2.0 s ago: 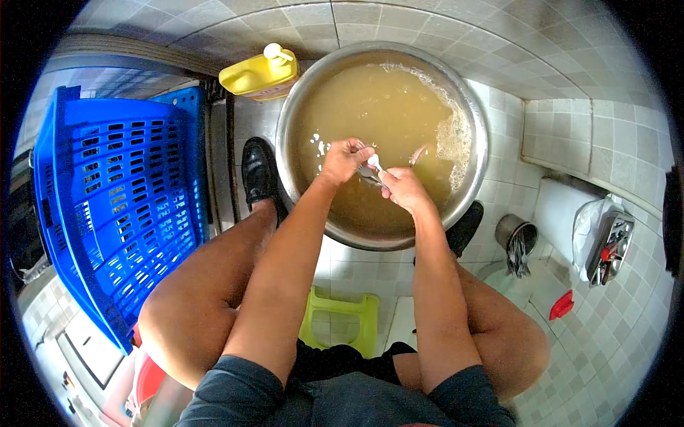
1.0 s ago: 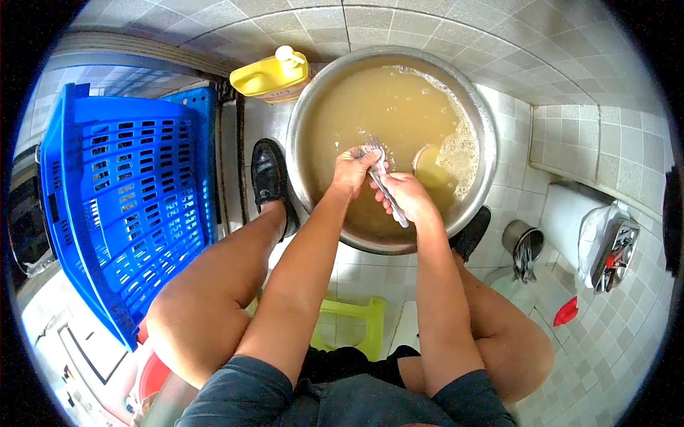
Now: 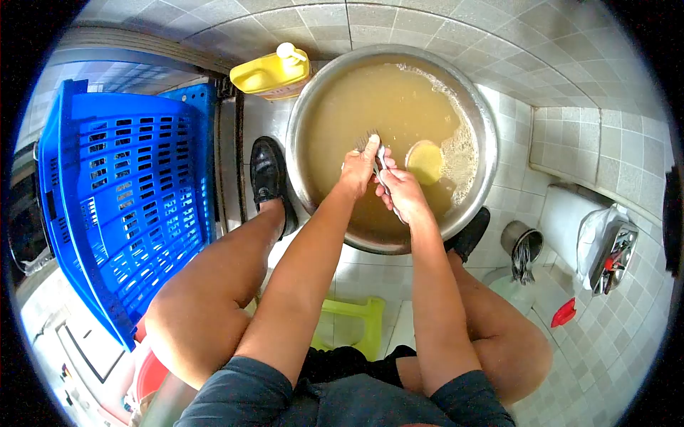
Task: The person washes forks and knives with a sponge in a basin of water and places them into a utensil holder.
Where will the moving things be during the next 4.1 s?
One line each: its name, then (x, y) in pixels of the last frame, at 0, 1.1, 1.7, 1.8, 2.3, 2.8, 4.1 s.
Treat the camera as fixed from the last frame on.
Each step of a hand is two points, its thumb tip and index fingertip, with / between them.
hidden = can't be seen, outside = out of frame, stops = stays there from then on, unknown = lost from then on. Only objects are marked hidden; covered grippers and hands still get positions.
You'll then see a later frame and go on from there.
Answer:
bunch of metal forks: (384, 177) (385, 168) (387, 173) (386, 176) (382, 183) (385, 179) (394, 165)
left hand: (377, 140)/(384, 152) (367, 136)/(370, 150) (377, 148)/(377, 145) (378, 147)/(378, 150) (366, 140)/(371, 137) (383, 145)/(385, 150) (391, 156)/(400, 166)
right hand: (383, 171)/(377, 182) (383, 178)/(378, 182) (383, 178)/(378, 187) (383, 176)/(376, 187) (379, 183)/(372, 194) (380, 174)/(376, 188) (389, 171)/(383, 183)

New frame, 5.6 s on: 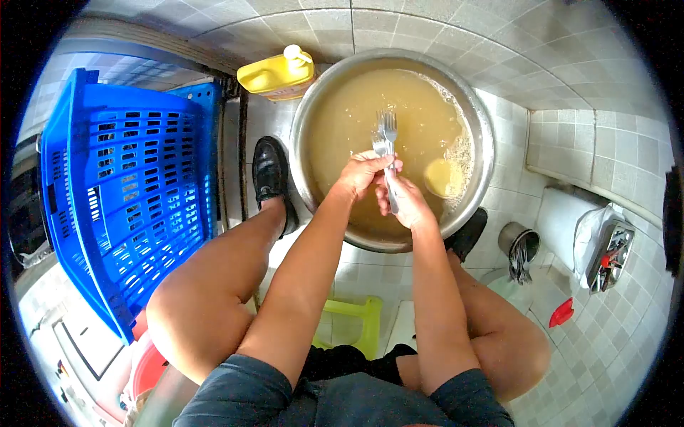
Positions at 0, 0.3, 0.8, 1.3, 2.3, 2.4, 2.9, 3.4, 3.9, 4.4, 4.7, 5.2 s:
bunch of metal forks: (388, 162) (386, 158) (384, 176) (392, 219) (396, 225) (396, 220) (395, 227) (387, 235) (405, 236) (409, 221) (402, 229) (395, 240)
left hand: (391, 156)/(394, 159) (389, 158)/(391, 162) (382, 157)/(394, 159) (405, 205)/(405, 218) (404, 205)/(418, 212) (404, 203)/(415, 215) (405, 213)/(418, 226) (398, 220)/(405, 238) (412, 225)/(429, 230) (407, 211)/(416, 227) (407, 216)/(404, 241) (407, 224)/(420, 239)
right hand: (390, 169)/(377, 182) (391, 166)/(381, 172) (391, 187)/(386, 199) (414, 192)/(418, 201) (431, 192)/(416, 201) (416, 188)/(412, 190) (420, 190)/(423, 198) (414, 200)/(411, 198) (439, 183)/(422, 188) (446, 174)/(421, 182) (446, 176)/(409, 184) (428, 182)/(419, 190)

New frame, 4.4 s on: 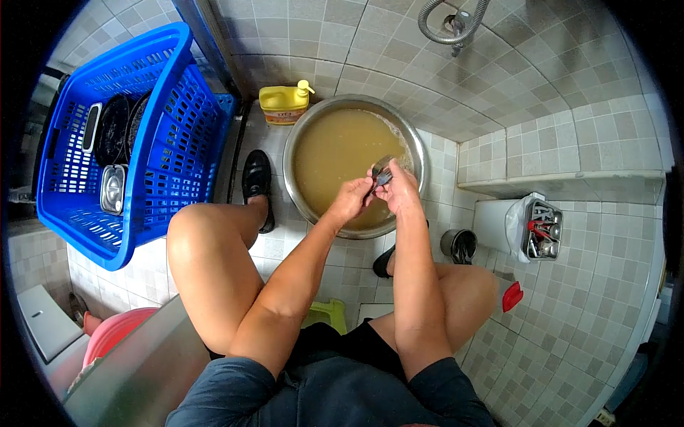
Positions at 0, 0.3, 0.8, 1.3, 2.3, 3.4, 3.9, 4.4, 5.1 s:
bunch of metal forks: (372, 189) (368, 191) (363, 200) (367, 197) (353, 173) (380, 155) (413, 161) (421, 141) (404, 123)
left hand: (371, 178)/(377, 192) (372, 178)/(370, 199) (372, 183)/(380, 196) (374, 187)/(379, 196) (354, 168)/(361, 165) (326, 176)/(334, 181) (367, 206)/(352, 190) (414, 136)/(419, 143) (420, 113)/(423, 131)
right hand: (394, 158)/(379, 166) (394, 155)/(372, 163) (383, 162)/(377, 169) (376, 164)/(370, 167) (349, 185)/(347, 190) (395, 164)/(395, 166) (425, 161)/(430, 165) (423, 162)/(417, 178) (401, 183)/(392, 185)

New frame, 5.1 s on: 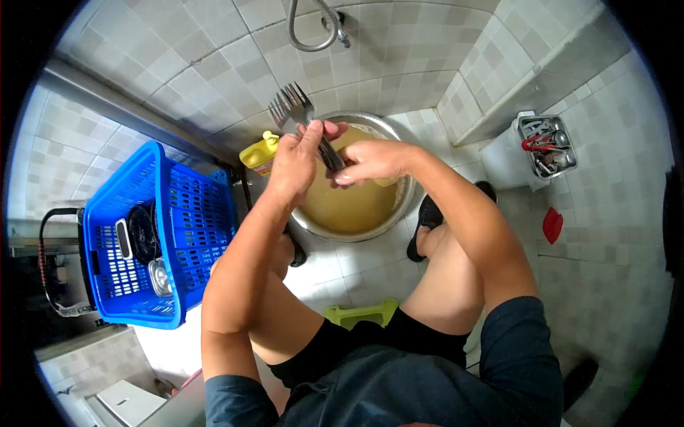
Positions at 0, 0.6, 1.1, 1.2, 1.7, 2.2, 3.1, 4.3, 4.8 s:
bunch of metal forks: (314, 133) (286, 125) (283, 123) (282, 123) (279, 121) (272, 120) (264, 117) (265, 121) (271, 119)
yellow and gray scrub sponge: (385, 181) (387, 166) (352, 163) (356, 161) (366, 180) (361, 194) (363, 175) (355, 203) (351, 177)
left hand: (316, 121)/(332, 130) (293, 117)/(308, 124) (286, 112)/(301, 117) (285, 111)/(301, 117) (280, 108)/(296, 114) (270, 109)/(288, 115) (261, 108)/(279, 115) (261, 110)/(280, 115) (266, 109)/(285, 115)
right hand: (339, 178)/(340, 182) (384, 180)/(386, 178) (359, 159)/(351, 153) (363, 159)/(356, 149) (367, 169)/(363, 168) (356, 185)/(355, 182) (346, 151)/(348, 160) (347, 191)/(347, 192) (340, 151)/(340, 158)

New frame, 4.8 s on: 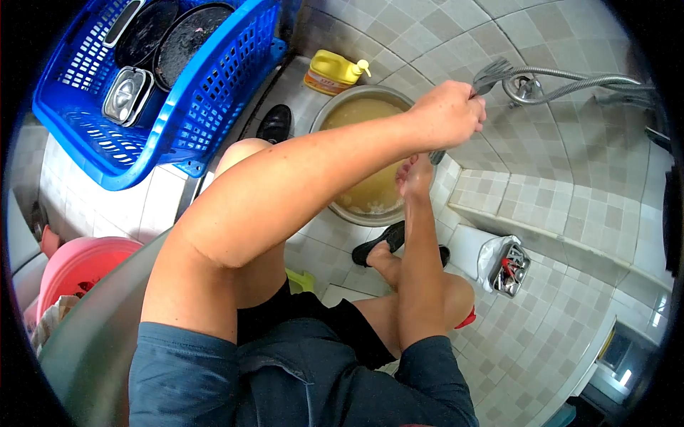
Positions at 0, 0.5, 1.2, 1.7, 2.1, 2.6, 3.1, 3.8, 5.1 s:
bunch of metal forks: (466, 106) (466, 104) (471, 106) (464, 120) (472, 137) (479, 139) (481, 132) (474, 115) (481, 142)
yellow and gray scrub sponge: (404, 175) (394, 171) (407, 167) (480, 179) (474, 161) (462, 172) (463, 179) (489, 186) (498, 170)
left hand: (481, 101)/(476, 118) (480, 109)/(479, 119) (478, 114)/(474, 124) (479, 113)/(478, 127) (484, 127)/(489, 143) (487, 128)/(493, 144) (491, 119)/(495, 135) (476, 117)/(477, 135) (464, 147)/(461, 140)
right hand: (418, 151)/(415, 156) (398, 154)/(394, 153) (426, 171)/(420, 163) (499, 176)/(492, 168) (493, 154)/(486, 149) (476, 156)/(462, 156) (466, 171)/(458, 170) (498, 179)/(487, 177) (512, 168)/(499, 164)

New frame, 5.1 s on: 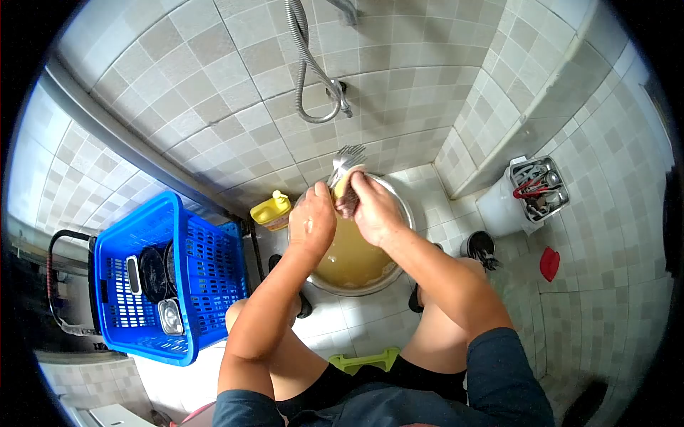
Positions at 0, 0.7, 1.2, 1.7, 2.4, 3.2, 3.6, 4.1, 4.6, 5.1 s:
bunch of metal forks: (335, 180) (350, 185) (352, 196) (352, 205) (344, 186) (495, 195) (499, 251) (484, 250) (478, 250) hidden
yellow and gray scrub sponge: (348, 188) (363, 186) (364, 184) (408, 162) (346, 214) (356, 225) (356, 219) (356, 220) (351, 221) (358, 221)
left hand: (327, 199)/(321, 198) (346, 196)/(351, 208) (352, 204)/(359, 216) (351, 208)/(360, 220) (339, 200)/(350, 209) (359, 219)/(362, 225) (358, 213)/(360, 221) (358, 215)/(360, 222) (353, 216)/(355, 224) (355, 229)/(345, 190)
right hand: (356, 173)/(345, 183) (366, 159)/(359, 165) (373, 159)/(355, 172) (420, 141)/(402, 147) (365, 181)/(364, 176) (505, 185)/(502, 189) (509, 245)/(506, 250) (485, 239)/(486, 241) (486, 251)/(488, 251) (405, 211)/(405, 211)

